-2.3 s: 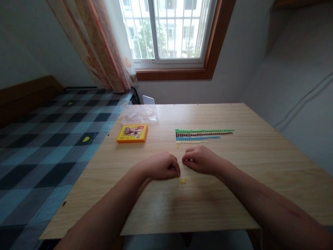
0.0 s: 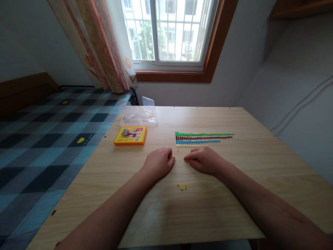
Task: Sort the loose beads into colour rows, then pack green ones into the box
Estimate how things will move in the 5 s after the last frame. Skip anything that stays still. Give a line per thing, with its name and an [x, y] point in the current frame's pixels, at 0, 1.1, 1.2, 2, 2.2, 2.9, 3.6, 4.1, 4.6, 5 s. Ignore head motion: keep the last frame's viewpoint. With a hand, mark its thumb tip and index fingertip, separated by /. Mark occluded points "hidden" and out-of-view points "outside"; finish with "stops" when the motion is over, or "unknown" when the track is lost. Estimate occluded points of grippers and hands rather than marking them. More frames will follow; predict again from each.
small yellow bead: [185, 160] [180, 149] stops
small yellow bead: [174, 159] [175, 158] [175, 158] [175, 159] [175, 159] [181, 151] stops
right hand: [188, 161]/[185, 164] [183, 151]/[179, 152] [183, 152]/[179, 152] [182, 161]/[177, 162] [181, 161]/[177, 163] [186, 151]/[182, 152] stops

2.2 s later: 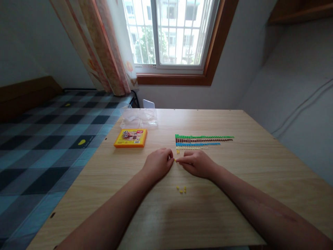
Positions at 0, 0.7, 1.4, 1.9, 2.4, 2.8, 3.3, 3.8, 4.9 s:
small yellow bead: [175, 161] [181, 153] stops
small yellow bead: [185, 189] [185, 189] [185, 189] [185, 189] [185, 189] [185, 189] [185, 189] [185, 182] [183, 158]
small yellow bead: [178, 188] [178, 188] [178, 188] [178, 188] [178, 188] [178, 188] [178, 188] [179, 180] [176, 164]
left hand: [172, 159]/[171, 160] [170, 157]/[169, 158] [170, 157]/[169, 159] [170, 157]/[169, 159] [170, 157]/[169, 159] [170, 158]/[169, 159] [170, 157]/[169, 159] [176, 177]/[179, 179] [173, 167]/[176, 168]
right hand: [181, 163]/[177, 165] [186, 154]/[182, 155] [184, 153]/[181, 155] [184, 153]/[181, 155] [184, 153]/[180, 154] [184, 153]/[180, 154] [186, 180]/[180, 182] [190, 181]/[184, 183] [186, 158]/[183, 161]

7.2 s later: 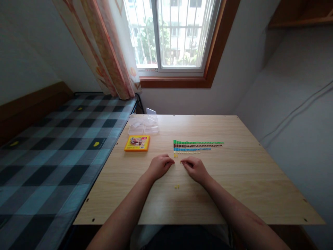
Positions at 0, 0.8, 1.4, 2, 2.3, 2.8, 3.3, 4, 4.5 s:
small yellow bead: [174, 162] [175, 163] [175, 162] hidden hidden hidden hidden hidden [180, 156]
right hand: [184, 163]/[180, 163] [181, 165]/[178, 162] [180, 165]/[176, 162] [182, 162]/[178, 159] [183, 160]/[178, 156] [182, 161]/[178, 156] [184, 161]/[180, 160] [183, 161]/[182, 162] [181, 157]/[180, 157]

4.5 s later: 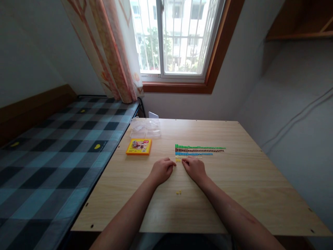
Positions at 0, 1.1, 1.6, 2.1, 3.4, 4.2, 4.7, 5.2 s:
small yellow bead: hidden [177, 194] [177, 194] [177, 194] [178, 192] [182, 170] [184, 165] [184, 167]
left hand: [172, 166]/[176, 167] [171, 167]/[176, 167] [172, 167]/[176, 167] [171, 166]/[175, 167] [173, 174]/[175, 175] [174, 171]/[174, 172] stops
right hand: [183, 161]/[182, 162] [184, 161]/[182, 161] [183, 161]/[182, 161] [182, 161]/[181, 161] [181, 193]/[178, 193] [183, 171]/[182, 173] [186, 165]/[184, 166] [185, 167]/[185, 169]

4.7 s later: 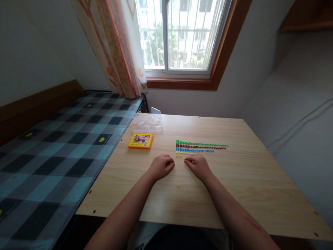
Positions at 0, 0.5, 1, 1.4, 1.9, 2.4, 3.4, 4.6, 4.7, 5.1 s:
small yellow bead: [179, 186] [179, 186] [179, 186] [179, 186] [179, 186] [179, 186] [179, 184] [190, 163] [191, 162] [187, 161]
small yellow bead: [177, 186] [177, 186] [177, 186] [177, 186] [177, 186] [177, 186] [177, 184] [177, 179] stops
left hand: [173, 164]/[173, 166] [173, 164]/[173, 166] [173, 164]/[173, 166] [173, 164]/[173, 166] [173, 165]/[173, 166] [173, 165]/[174, 166] [176, 187]/[178, 184] [175, 181]/[177, 181] [175, 180]/[177, 181] [175, 177]/[177, 178]
right hand: [186, 160]/[184, 162] [185, 162]/[185, 164] [186, 159]/[185, 161] [185, 157]/[184, 158] [187, 159]/[184, 158] [187, 159]/[183, 157] [183, 185]/[179, 186] [192, 164]/[190, 167] [193, 162]/[191, 166] [189, 162]/[187, 162]

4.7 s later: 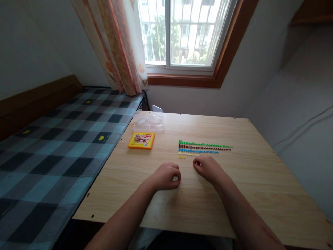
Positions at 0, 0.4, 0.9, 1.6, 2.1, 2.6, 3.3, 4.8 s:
small yellow bead: [194, 164] [190, 162] [189, 163] [187, 158] stops
small yellow bead: [180, 181] [180, 180] [181, 179] [182, 176] [182, 176] [183, 174] [189, 158] [189, 158]
left hand: [177, 182]/[179, 183] [177, 180]/[179, 181] [179, 180]/[181, 179] [180, 177]/[182, 178] [180, 177]/[182, 177] [174, 169]/[177, 171] stops
right hand: [196, 164]/[193, 167] [192, 163]/[189, 163] [191, 164]/[189, 166] [189, 158]/[187, 157] [190, 159]/[187, 158] [185, 175]/[182, 175] [191, 159]/[189, 159] [186, 191]/[181, 193]

